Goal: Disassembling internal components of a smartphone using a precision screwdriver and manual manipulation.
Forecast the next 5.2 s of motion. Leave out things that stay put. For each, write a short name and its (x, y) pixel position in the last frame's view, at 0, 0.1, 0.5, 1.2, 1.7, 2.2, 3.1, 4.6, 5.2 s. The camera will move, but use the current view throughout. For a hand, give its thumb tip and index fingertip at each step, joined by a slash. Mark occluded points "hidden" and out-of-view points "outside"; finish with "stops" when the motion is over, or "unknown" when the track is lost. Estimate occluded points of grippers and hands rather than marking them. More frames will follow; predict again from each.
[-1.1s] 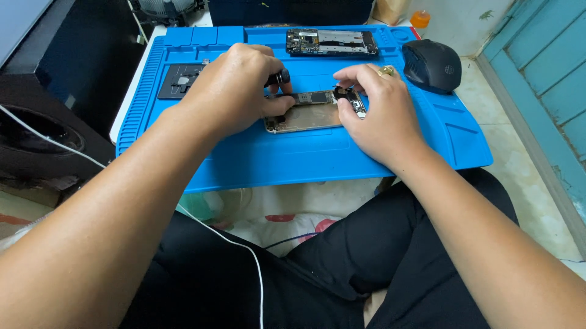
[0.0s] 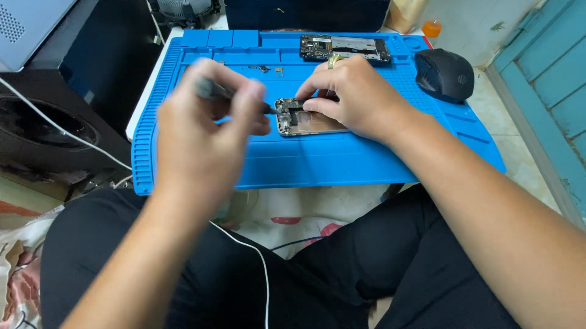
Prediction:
black precision screwdriver: (240, 99) (266, 125) (292, 147) (297, 153) (302, 152) (304, 146) (225, 128) (267, 119) (266, 120)
left hand: (256, 86)/(248, 101) (286, 114)/(277, 125) (301, 145)/(300, 148) (281, 162)/(304, 152) (296, 153)/(306, 154) (308, 153)/(323, 145) (244, 119)/(250, 122) (291, 125)/(278, 122) (286, 123)/(278, 120)
right hand: (303, 106)/(297, 99) (304, 106)/(299, 101) (303, 105)/(298, 102) (303, 105)/(296, 102) (303, 101)/(297, 101) (303, 101)/(298, 105) (294, 118)/(299, 117) (305, 112)/(303, 111) (330, 107)/(324, 100)

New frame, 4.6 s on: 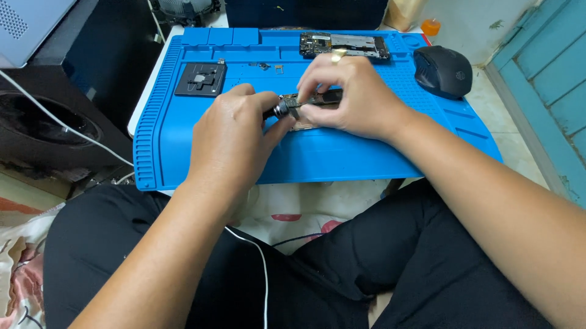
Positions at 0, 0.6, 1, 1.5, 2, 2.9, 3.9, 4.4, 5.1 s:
black precision screwdriver: (266, 114) (265, 115) (258, 121) (244, 114) (233, 120) (231, 123) (237, 120) (232, 113) (185, 102)
opened gold smartphone chassis: (320, 110) (322, 112) (320, 112) (314, 116) (324, 147) (320, 144) (323, 145) (326, 139) (345, 121)
left hand: (290, 120)/(277, 118) (286, 118)/(278, 116) (279, 126)/(274, 115) (284, 103)/(256, 99) (283, 108)/(284, 112) (277, 102)/(277, 112) (281, 96)/(286, 103) (281, 92)/(288, 94) (200, 67)/(235, 91)
right hand: (304, 107)/(302, 106) (329, 103)/(323, 96) (311, 133)/(300, 90) (287, 128)/(304, 65) (317, 122)/(303, 99) (313, 124)/(291, 97) (313, 123)/(297, 98) (320, 113)/(301, 92) (331, 100)/(323, 78)

